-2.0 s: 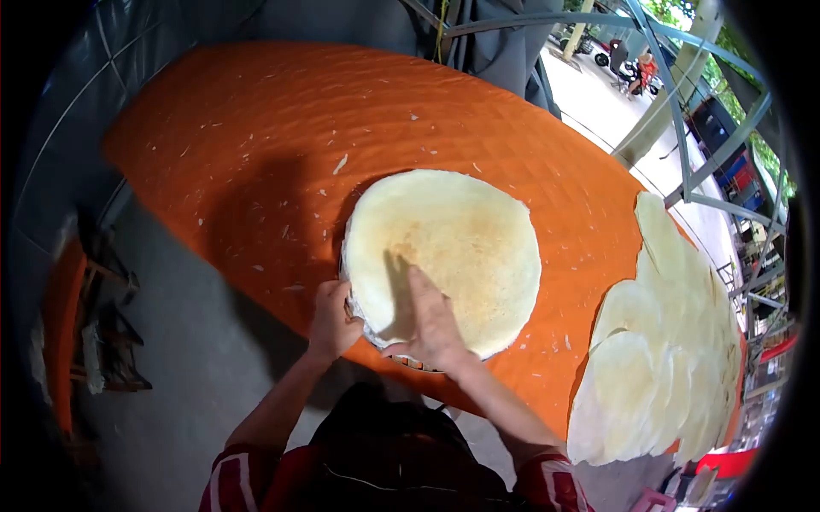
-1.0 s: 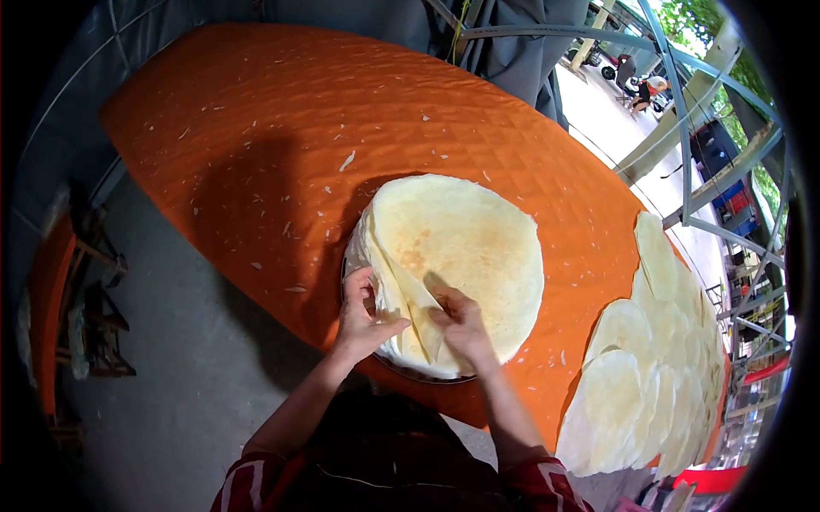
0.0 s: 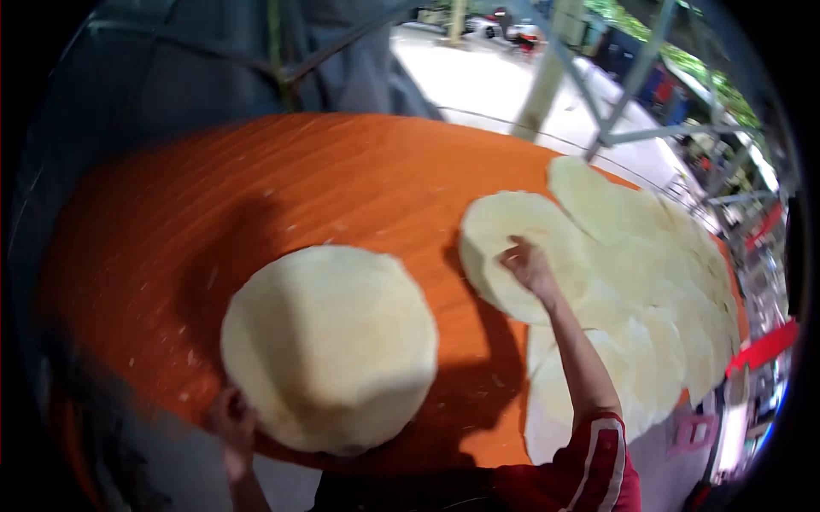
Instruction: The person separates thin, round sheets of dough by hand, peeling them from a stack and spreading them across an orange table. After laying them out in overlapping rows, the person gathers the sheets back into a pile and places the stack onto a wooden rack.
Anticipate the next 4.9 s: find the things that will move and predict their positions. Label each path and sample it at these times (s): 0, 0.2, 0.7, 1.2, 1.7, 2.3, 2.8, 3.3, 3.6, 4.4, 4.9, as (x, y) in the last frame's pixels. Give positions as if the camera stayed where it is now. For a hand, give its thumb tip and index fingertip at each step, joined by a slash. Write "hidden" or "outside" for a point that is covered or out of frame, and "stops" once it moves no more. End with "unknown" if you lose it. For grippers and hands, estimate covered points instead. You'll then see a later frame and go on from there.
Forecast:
thin round dough sheet: (329, 347) (329, 347) (326, 346) (323, 348) (319, 349) (312, 350) (322, 346) (450, 193) (529, 122) (501, 179) (501, 179)
thin round dough sheet: hidden hidden hidden hidden hidden hidden hidden (333, 342) (333, 342) (342, 339) (408, 275)
left hand: (253, 411)/(238, 391) (268, 403)/(243, 378) (270, 404)/(236, 372) (269, 406)/(236, 367) (270, 406)/(238, 364) (264, 405)/(239, 364) (253, 385)/(236, 366) (242, 374)/(238, 360) (240, 376)/(239, 359) (254, 379)/(247, 352) (246, 376)/(247, 362)
right hand: (504, 262)/(517, 241) (312, 388)/(306, 313) (271, 395)/(278, 344) (272, 384)/(274, 350) (255, 371)/(268, 353) (265, 393)/(258, 366) (285, 382)/(281, 376) (478, 91)/(469, 96) (606, 119)/(603, 118) (286, 377)/(288, 338) (417, 190)/(412, 188)

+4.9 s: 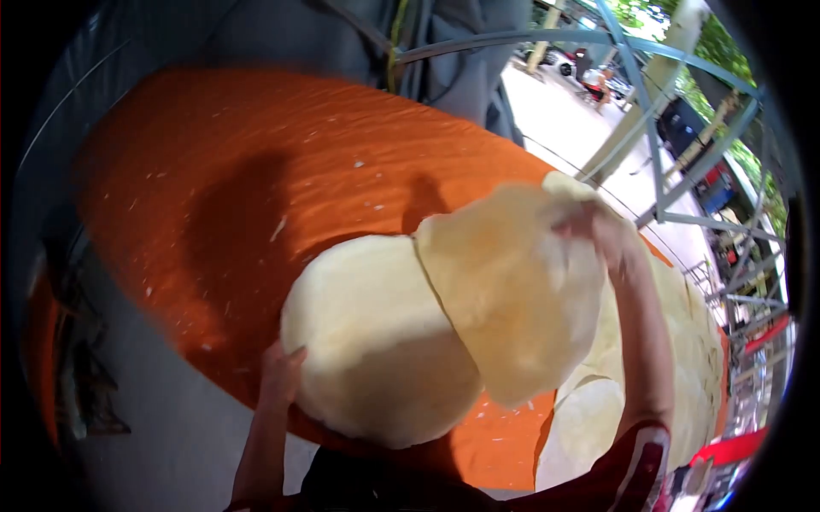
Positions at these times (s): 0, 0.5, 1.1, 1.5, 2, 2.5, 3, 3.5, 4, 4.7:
stack of round dough sheets on a woven tray: (378, 343) (378, 343) (378, 343) (378, 343) (378, 343) (378, 343) (378, 343) (378, 343) (378, 343) (339, 341)
thin round dough sheet: (510, 292) (574, 160) (503, 165) stops
thin round dough sheet: (374, 340) (374, 340) (409, 338) (404, 337) (422, 339) (574, 202) (453, 130) (439, 149) stops
thin round dough sheet: hidden hidden hidden hidden hidden (389, 330) (389, 330) (461, 323) (633, 203) (521, 248)
thin round dough sheet: hidden hidden hidden hidden hidden hidden hidden (372, 328) (372, 328) (339, 337)
left hand: (304, 349)/(305, 332) (303, 353)/(303, 335) (313, 355)/(314, 326) (311, 353)/(314, 325) (305, 332)/(309, 322) (303, 335)/(309, 327) (306, 339)/(309, 320) (319, 353)/(317, 327) (283, 327)/(291, 322) (231, 346)/(246, 345)
right hand: (563, 226)/(555, 222) (630, 188)/(630, 188) (345, 351)/(359, 312) (317, 372)/(341, 311) (412, 340)/(408, 331) (571, 81)/(563, 86) (478, 156)/(489, 153) (513, 315)/(496, 300) (718, 201)/(704, 194) (410, 368)/(444, 345)

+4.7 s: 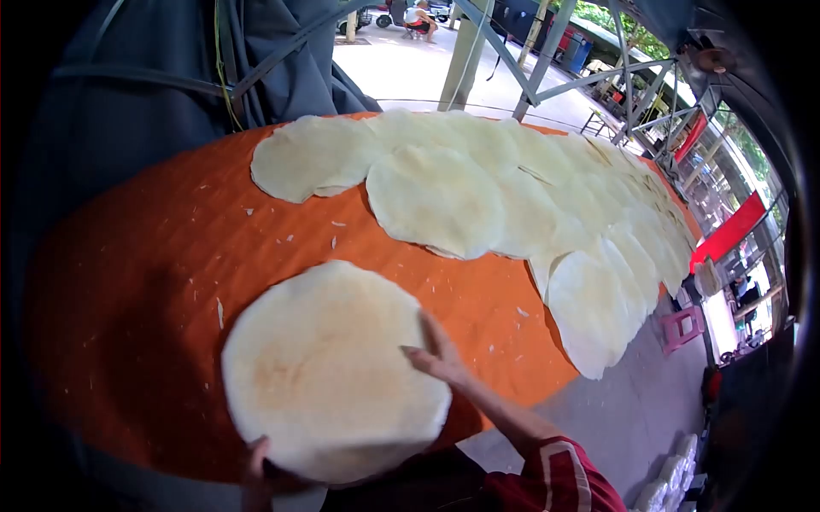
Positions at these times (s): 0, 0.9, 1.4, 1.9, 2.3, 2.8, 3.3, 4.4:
stack of round dough sheets on a woven tray: (336, 372) (241, 414) stops
thin round dough sheet: (336, 369) (216, 432) (214, 425) (272, 330) (503, 293) (510, 295) stops
thin round dough sheet: hidden hidden hidden (234, 420) (234, 420) (235, 404) (331, 235) (287, 250)
left hand: (259, 443)/(269, 432) (199, 487)/(177, 466) (199, 486)/(181, 463) (196, 479)/(195, 467) (167, 494)/(195, 470) (185, 482)/(201, 477) (229, 507)/(217, 497) (219, 492)/(197, 488)
right hand: (410, 352)/(423, 315) (249, 500)/(217, 436) (223, 487)/(206, 441) (340, 336)/(343, 339) (505, 332)/(528, 317) (216, 417)/(214, 413) (331, 218)/(348, 170) (223, 481)/(215, 466)

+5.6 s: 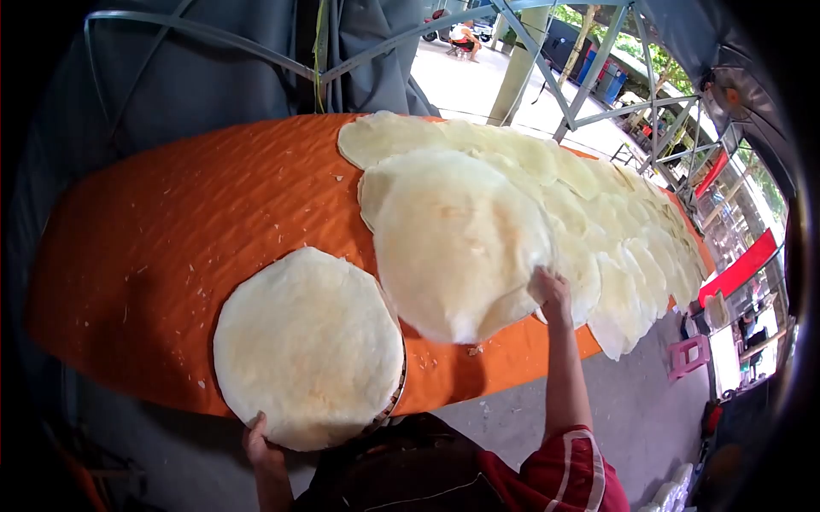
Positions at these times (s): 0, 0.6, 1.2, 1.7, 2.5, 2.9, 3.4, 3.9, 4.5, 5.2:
stack of round dough sheets on a woven tray: (310, 349) (310, 349) (310, 349) (310, 349) (310, 349) (310, 349) (228, 343) stops
thin round dough sheet: (309, 347) (308, 341) (321, 313) (508, 315) stops
thin round dough sheet: hidden hidden hidden (310, 343) (300, 341) (309, 337) (344, 299) (383, 350) stops
thin round dough sheet: hidden hidden hidden hidden hidden hidden (223, 339) (227, 343) (183, 344) (197, 342)
left hand: (260, 417)/(258, 405) (280, 407)/(237, 379) (250, 408)/(255, 397) (251, 407)/(248, 388) (272, 411)/(238, 374) (258, 419)/(255, 410) (159, 359)/(157, 356) (164, 391)/(161, 384) (160, 395)/(152, 369) (165, 394)/(157, 369)
right hand: (538, 271)/(538, 272) (290, 421)/(271, 353) (346, 325)/(347, 328) (567, 372)/(579, 372) (277, 393)/(284, 354) (301, 376)/(295, 374) (412, 295)/(408, 293) (434, 308)/(443, 290) (167, 414)/(160, 352) (178, 379)/(176, 357)

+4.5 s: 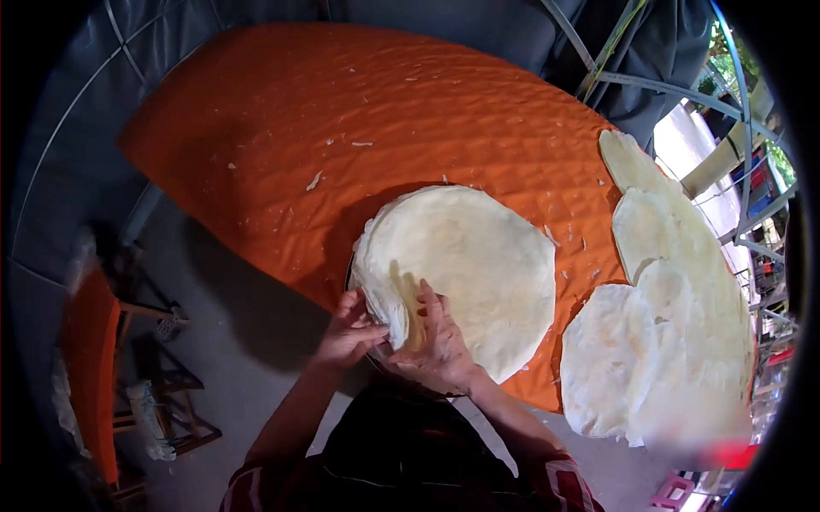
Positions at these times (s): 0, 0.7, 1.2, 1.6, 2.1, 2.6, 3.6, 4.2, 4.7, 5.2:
thin round dough sheet: (461, 284) (464, 284) (471, 282) (487, 285) (607, 282) (606, 292) stops
thin round dough sheet: hidden hidden hidden hidden (457, 283) (457, 283) (454, 281) (454, 281) (644, 136) (584, 196)
left hand: (383, 330)/(372, 286) (388, 329)/(374, 287) (388, 324)/(372, 291) (394, 312)/(372, 290) (380, 314)/(370, 290) (396, 316)/(377, 279) (399, 322)/(373, 284) (388, 323)/(376, 289) (383, 328)/(370, 294) (410, 322)/(394, 281)
right hand: (391, 361)/(426, 281) (414, 316)/(419, 287) (444, 293)/(438, 296) (458, 280)/(451, 271) (681, 293)/(680, 295) (436, 350)/(447, 288) (415, 321)/(410, 313) (423, 314)/(426, 307) (711, 115)/(696, 103) (587, 237)/(576, 229)

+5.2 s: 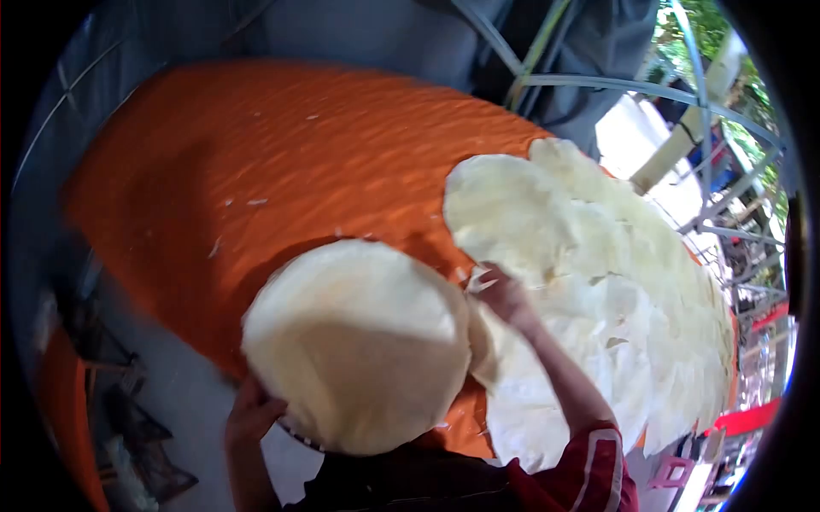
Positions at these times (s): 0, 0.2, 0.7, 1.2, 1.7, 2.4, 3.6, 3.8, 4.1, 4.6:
thin round dough sheet: (356, 344) (356, 344) (347, 345) (357, 327) (488, 105) (401, 350) (527, 123) (502, 145) stops
left hand: (285, 405)/(273, 359) (288, 399)/(269, 354) (279, 401)/(268, 364) (257, 368)/(269, 361) (244, 366)/(251, 356) (314, 366)/(312, 343) (256, 366)/(240, 355) (260, 378)/(245, 364) (260, 380)/(261, 360) (266, 400)/(261, 354)
right hand: (495, 287)/(485, 273) (314, 417)/(316, 340) (301, 403)/(299, 382) (375, 348)/(365, 332) (460, 225)/(423, 209) (337, 385)/(356, 344) (574, 161)/(575, 155) (445, 248)/(446, 235) (288, 422)/(296, 329) (287, 413)/(315, 363)

